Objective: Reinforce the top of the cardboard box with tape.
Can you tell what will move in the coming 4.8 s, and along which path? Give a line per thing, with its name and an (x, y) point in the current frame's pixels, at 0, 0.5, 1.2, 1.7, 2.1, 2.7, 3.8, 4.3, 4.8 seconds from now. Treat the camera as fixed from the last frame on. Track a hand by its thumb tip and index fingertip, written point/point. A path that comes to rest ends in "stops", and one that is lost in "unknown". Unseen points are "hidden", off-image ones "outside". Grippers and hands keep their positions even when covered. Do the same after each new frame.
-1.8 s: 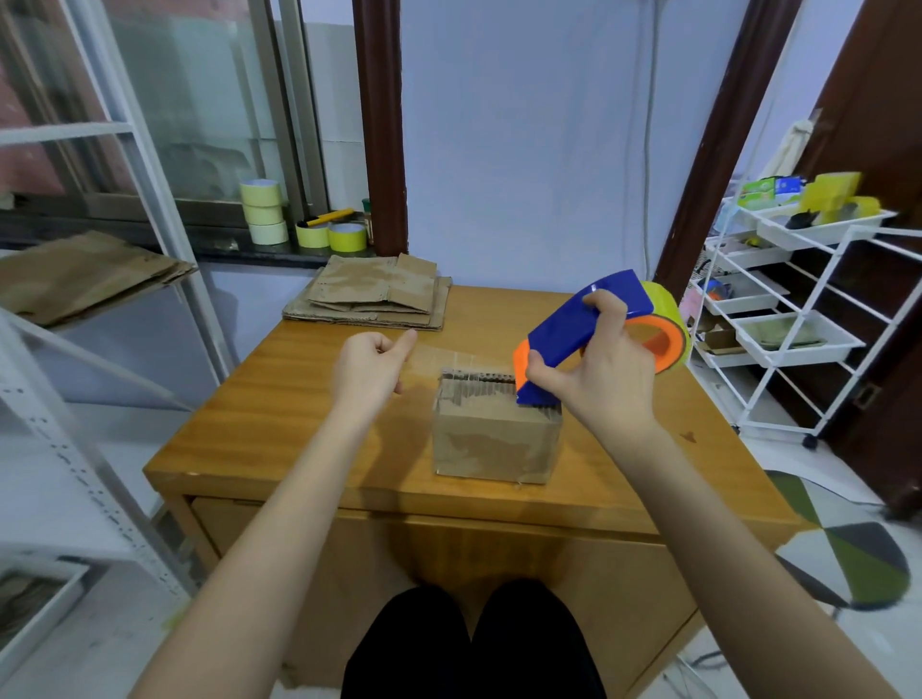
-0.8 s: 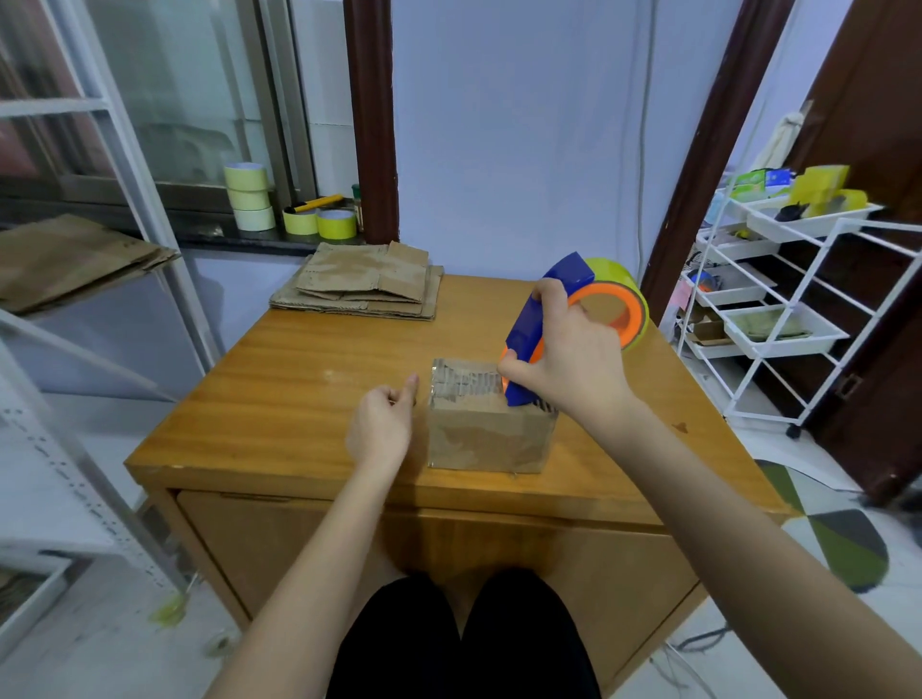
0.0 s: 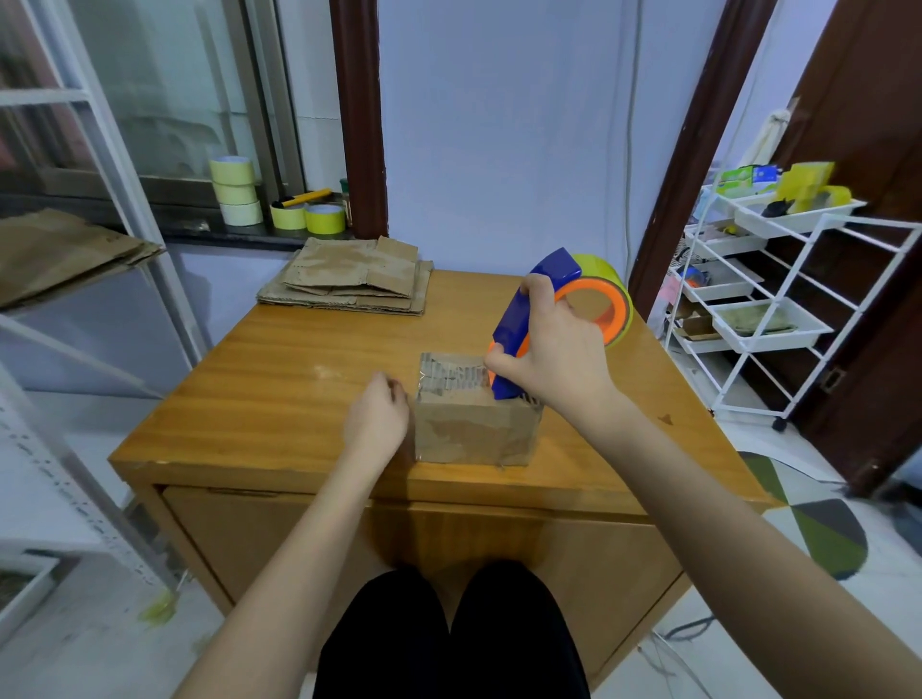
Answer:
blue and orange tape dispenser with yellow tape roll: (559, 316) (561, 319) (563, 321) (565, 325) (574, 338) (611, 337) (612, 358) (651, 373) (632, 367)
left hand: (399, 376)/(396, 382) (453, 378)/(439, 330) (493, 382)/(474, 360) (521, 426)/(487, 337) (521, 425)/(486, 340) (520, 424)/(485, 339) (540, 409)/(519, 343) (540, 410)/(520, 343) (544, 409)/(527, 344)
right hand: (494, 337)/(523, 284) (495, 336)/(527, 285) (499, 339)/(533, 291) (498, 336)/(538, 289) (524, 342)/(570, 306) (569, 336)/(617, 303) (580, 348)/(628, 326) (631, 348)/(683, 337) (586, 360)/(639, 328)

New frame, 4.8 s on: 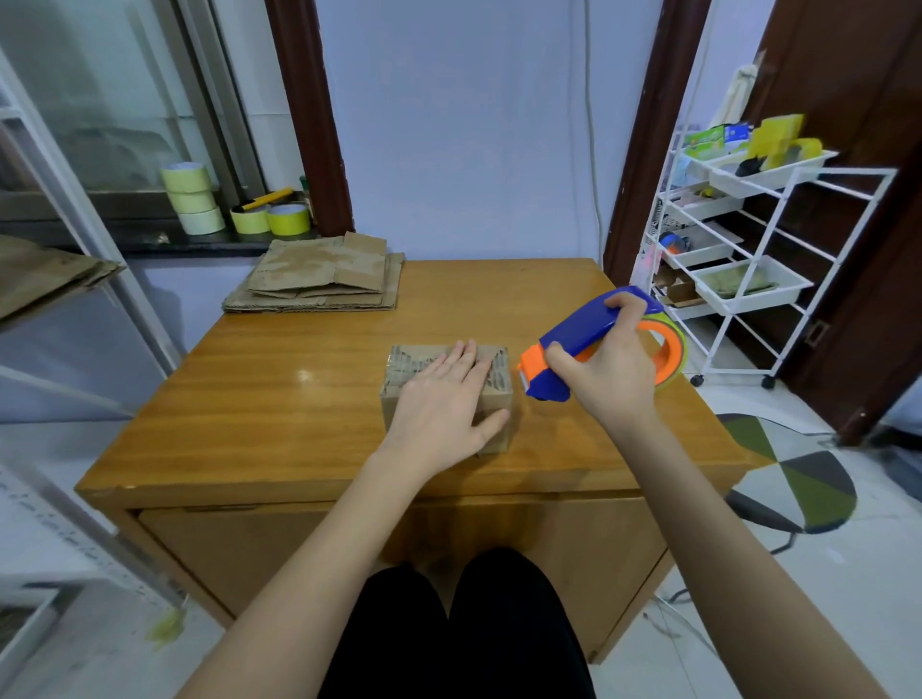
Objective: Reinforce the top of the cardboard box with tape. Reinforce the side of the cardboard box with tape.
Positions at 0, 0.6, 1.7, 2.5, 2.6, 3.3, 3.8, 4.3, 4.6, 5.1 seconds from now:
blue and orange tape dispenser with yellow tape roll: (601, 343) (579, 328) (617, 307) (573, 356) (577, 368) (586, 373) stops
left hand: (514, 395)/(493, 329) (514, 400)/(493, 329) (513, 398)/(493, 330) (525, 392)/(489, 335) (523, 389)/(487, 335) (424, 347)/(426, 314) (429, 373)/(389, 342) (427, 374)/(391, 352) (424, 374)/(388, 338) (435, 367)/(445, 356)
right hand: (554, 340)/(604, 303) (526, 330)/(561, 286) (587, 309)/(647, 234) (569, 400)/(577, 356) (579, 410)/(590, 359) (473, 376)/(474, 336) (486, 377)/(505, 339) (495, 375)/(495, 359) (495, 336)/(496, 305) (489, 365)/(483, 355)

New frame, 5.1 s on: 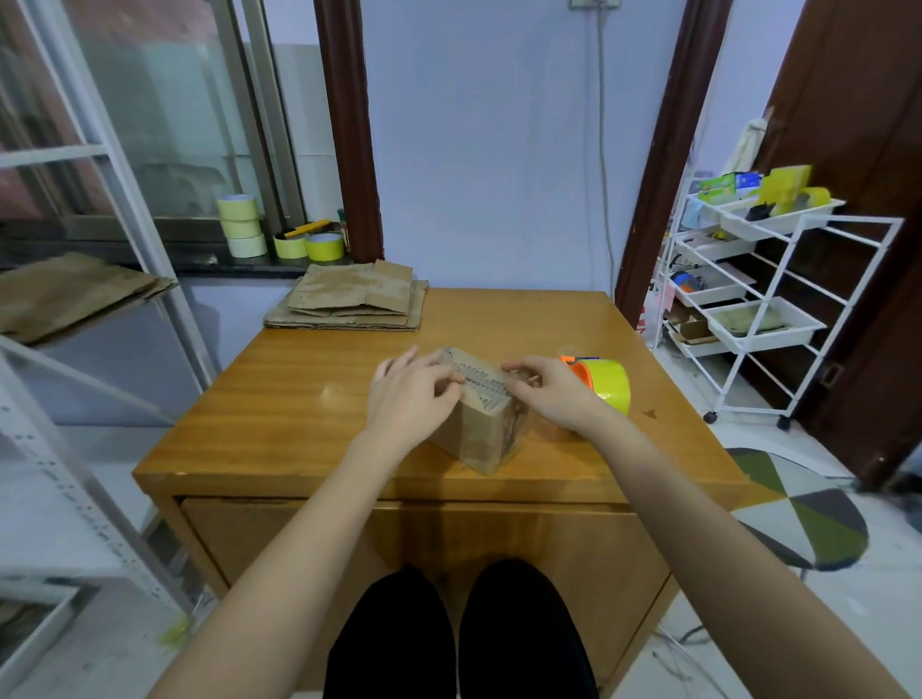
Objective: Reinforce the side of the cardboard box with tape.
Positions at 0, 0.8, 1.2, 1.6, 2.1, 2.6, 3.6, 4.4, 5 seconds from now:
small brown cardboard box: (480, 408) (478, 393) (476, 390) (477, 391) (485, 389) stops
blue and orange tape dispenser with yellow tape roll: (598, 386) (598, 386) (598, 386) (598, 386) (591, 389) (605, 387) (588, 361) (569, 333) (549, 340)
left hand: (457, 377)/(466, 370) (482, 436)/(470, 355) (481, 466)/(464, 377) (475, 437)/(469, 380) (500, 399)/(489, 354) (577, 421)/(588, 380) (574, 307)/(583, 299) (466, 349)/(485, 362) (456, 337)/(482, 357)
right hand: (505, 379)/(500, 370) (492, 449)/(503, 369) (479, 457)/(497, 382) (492, 432)/(496, 383) (574, 389)/(627, 343) (594, 403)/(627, 404) (570, 372)/(581, 301) (553, 332)/(598, 301) (531, 342)/(584, 311)

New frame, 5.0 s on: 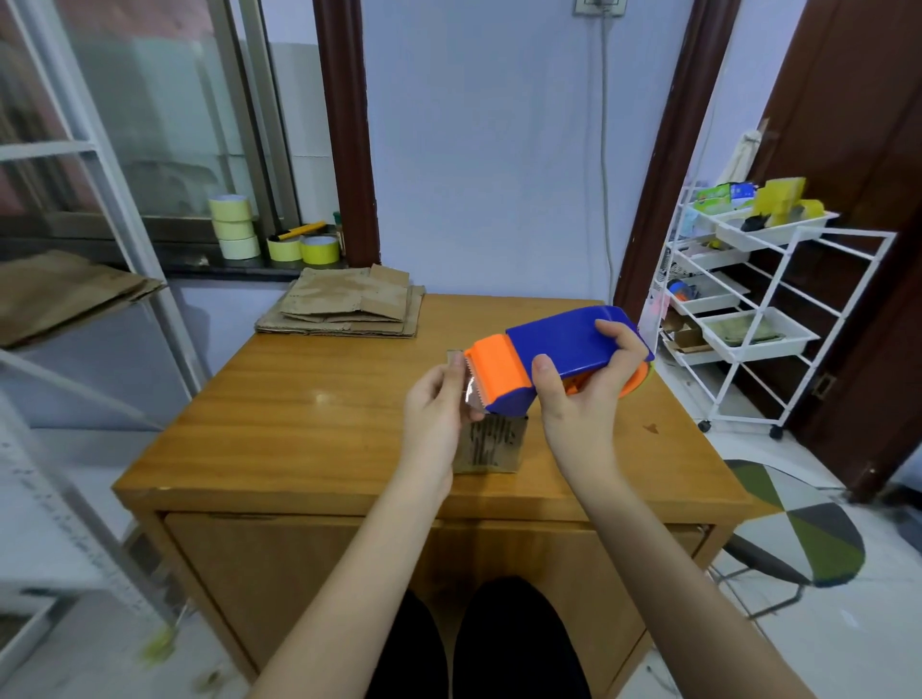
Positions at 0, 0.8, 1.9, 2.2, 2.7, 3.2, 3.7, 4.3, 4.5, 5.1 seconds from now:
blue and orange tape dispenser with yellow tape roll: (556, 357) (563, 367) (571, 362) (638, 370) (635, 379) (631, 380) (623, 382) (607, 400) stops
left hand: (458, 351)/(483, 372) (468, 356)/(477, 371) (470, 352)/(470, 384) (412, 369)/(408, 402) (434, 375)/(426, 408) (437, 375)/(428, 405) (436, 379)/(426, 409) (441, 391)/(440, 422) (441, 393)/(443, 420) (438, 432)/(433, 388)
right hand: (537, 360)/(591, 327) (535, 367)/(595, 341) (528, 356)/(599, 329) (593, 367)/(660, 335) (578, 388)/(631, 353) (574, 389)/(625, 353) (568, 392)/(618, 357) (564, 405)/(608, 376) stops

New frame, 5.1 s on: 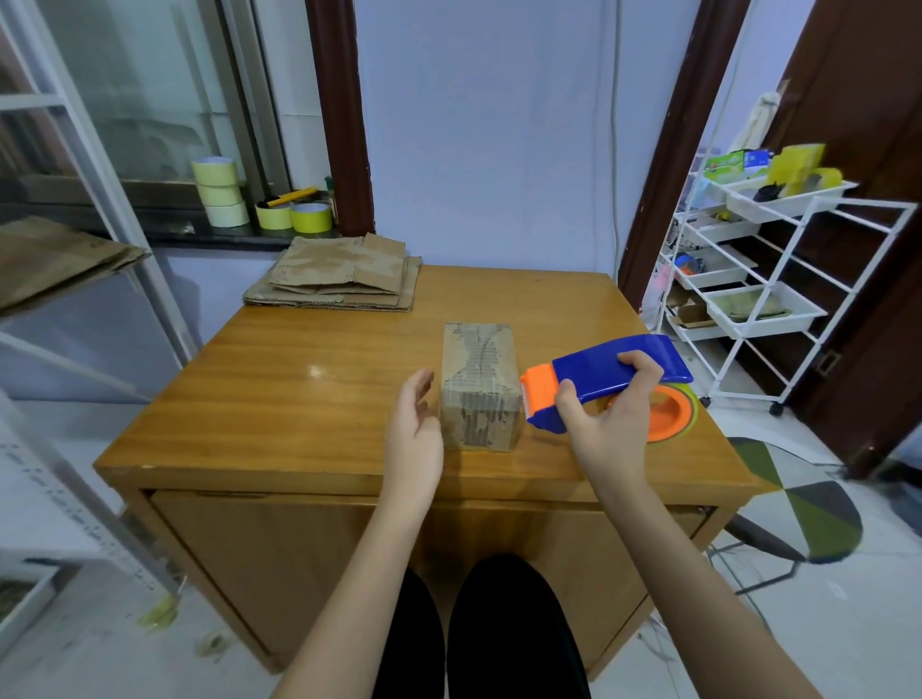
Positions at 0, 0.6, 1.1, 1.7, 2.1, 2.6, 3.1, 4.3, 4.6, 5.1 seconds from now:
blue and orange tape dispenser with yellow tape roll: (609, 386) (605, 384) (601, 383) (599, 381) (607, 379) (641, 385) (597, 371) (620, 362) (619, 344) (573, 345)
left hand: (433, 411)/(427, 365) (463, 407)/(430, 336) (466, 415)/(465, 375) (489, 422)/(491, 377) (485, 416)/(492, 378) (492, 400)/(494, 376) (490, 407)/(495, 375) (498, 424)/(495, 381) (503, 421)/(499, 384) (513, 390)/(509, 348)
right hand: (562, 383)/(610, 355) (556, 380)/(607, 352) (552, 378)/(603, 350) (552, 378)/(601, 348) (571, 369)/(617, 348) (610, 360)/(652, 346) (536, 378)/(572, 340) (595, 328)/(608, 305) (591, 342)/(643, 268) (560, 381)/(587, 312)

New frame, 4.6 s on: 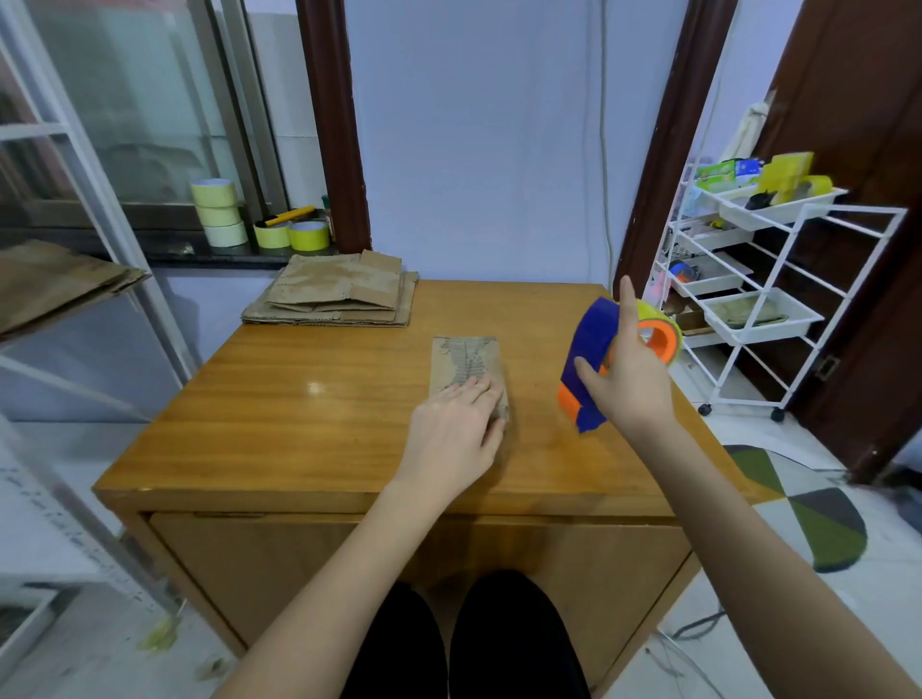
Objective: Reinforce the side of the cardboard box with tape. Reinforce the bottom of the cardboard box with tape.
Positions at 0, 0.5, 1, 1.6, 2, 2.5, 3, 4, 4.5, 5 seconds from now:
blue and orange tape dispenser with yellow tape roll: (611, 357) (566, 358) (572, 400) stops
left hand: (498, 436)/(494, 399) (507, 405)/(503, 363) (503, 404)/(505, 364) (488, 411)/(457, 341) (460, 419)/(430, 372) (445, 411)/(434, 376) (441, 430)/(460, 394) (452, 426)/(459, 402) (451, 439)/(459, 401) (454, 422)/(460, 403)
right hand: (584, 355)/(633, 282) (555, 395)/(579, 326) (578, 447)/(588, 381) (514, 427)/(517, 374) (498, 417)/(509, 377) (518, 404)/(516, 377) (522, 428)/(496, 402) (494, 436)/(493, 409) (494, 432)/(495, 409) (482, 459)/(496, 415)

